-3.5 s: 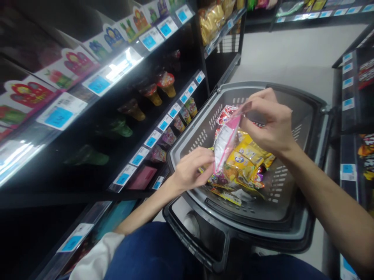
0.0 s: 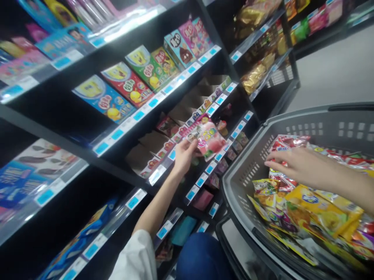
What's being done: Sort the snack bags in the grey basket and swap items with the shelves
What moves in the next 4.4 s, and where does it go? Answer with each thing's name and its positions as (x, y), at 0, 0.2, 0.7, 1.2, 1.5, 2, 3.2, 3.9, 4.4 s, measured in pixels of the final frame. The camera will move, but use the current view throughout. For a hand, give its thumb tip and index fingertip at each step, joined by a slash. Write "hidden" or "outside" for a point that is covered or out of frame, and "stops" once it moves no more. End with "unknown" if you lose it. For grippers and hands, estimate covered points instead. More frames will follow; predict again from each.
pink peach candy bag: (209, 140) (183, 129) (163, 121) (167, 123) (168, 125) (169, 128) stops
yellow and white pineapple candy bag: (266, 191) (266, 191) (266, 191) (266, 191) (266, 191) (266, 191) (269, 171) (255, 136) (250, 137)
left hand: (200, 140)/(199, 140) (179, 128)/(178, 132) (159, 125)/(160, 125) (166, 125)/(163, 126) (166, 131)/(161, 126) (189, 129)/(190, 118) (263, 163)/(271, 166) (247, 128)/(252, 131) (240, 129)/(248, 132)
right hand: (267, 161)/(268, 165) (268, 166)/(272, 171) (270, 170)/(277, 176) (269, 171)/(277, 177) (270, 172)/(276, 177) (276, 178)/(282, 182) unknown

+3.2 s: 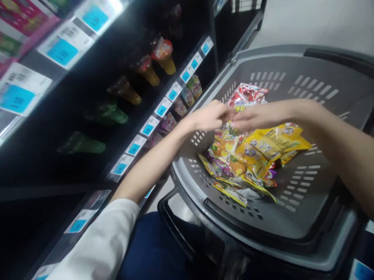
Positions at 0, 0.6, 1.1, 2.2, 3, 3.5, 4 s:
yellow and white pineapple candy bag: (229, 131) (230, 68) (220, 71) (219, 76) (219, 85) (196, 88) (236, 85)
left hand: (223, 120)/(229, 124) (215, 50)/(220, 61) (201, 53)/(212, 65) (195, 49)/(208, 69) (199, 63)/(212, 68) (211, 67)/(213, 82) (228, 80)/(246, 91)

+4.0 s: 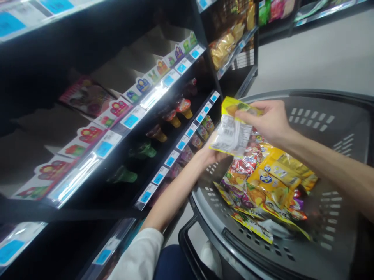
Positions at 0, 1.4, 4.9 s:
yellow and white pineapple candy bag: (235, 128) (250, 122) hidden
left hand: (230, 123)/(246, 128) (249, 149)/(246, 138) unknown
right hand: (234, 113)/(239, 116) (245, 103)/(255, 111) unknown

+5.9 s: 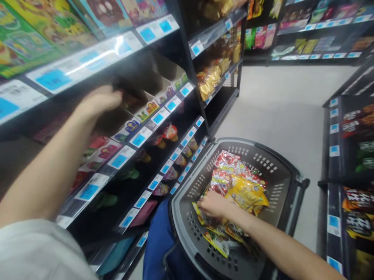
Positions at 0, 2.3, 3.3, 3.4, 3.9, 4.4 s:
red and white candy bag: (221, 180) (201, 193) (210, 188) (212, 190) stops
left hand: (124, 92)/(122, 89) (178, 193)/(189, 196) (195, 205)/(192, 200) (199, 208)/(193, 198) (204, 218)/(200, 189) (204, 216)/(200, 190)
right hand: (201, 208)/(202, 207) (205, 185)/(204, 182) (217, 179)/(220, 178) (216, 180)/(220, 178) (212, 182)/(218, 182) (213, 180)/(217, 180)

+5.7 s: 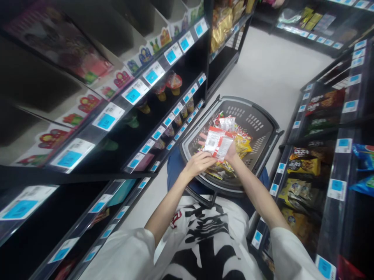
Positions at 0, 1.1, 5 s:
red and white candy bag: (218, 143) (215, 141) (213, 136)
left hand: (212, 162)/(218, 160) (210, 159)/(211, 156) (208, 145)/(209, 144)
right hand: (229, 127)/(212, 130) (218, 133)/(216, 134) (217, 144)/(217, 140)

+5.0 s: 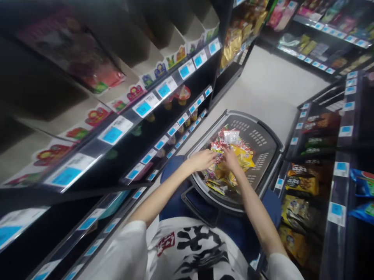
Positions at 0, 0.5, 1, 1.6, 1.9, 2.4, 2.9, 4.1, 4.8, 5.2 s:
yellow candy bag with blue logo: (232, 174) (232, 174) (226, 157) (246, 171) (237, 161) (233, 161) (241, 170) (238, 172) (236, 162) (235, 161)
left hand: (213, 160)/(214, 159) (214, 164)/(215, 160) (223, 161)/(221, 150) (228, 161)/(230, 155) (226, 151)/(227, 150) (225, 150)/(227, 148) (222, 160)/(226, 163) (223, 171)/(222, 171) (222, 159)/(220, 160) (223, 155)/(217, 154)
right hand: (220, 157)/(220, 153) (221, 166)/(223, 164) (224, 154)/(227, 153) (252, 176)/(248, 179) (227, 172)/(232, 170) (226, 167)/(224, 168) (248, 170)/(242, 167) (241, 170)/(244, 167) (246, 171)/(243, 167) (238, 167)/(234, 168)

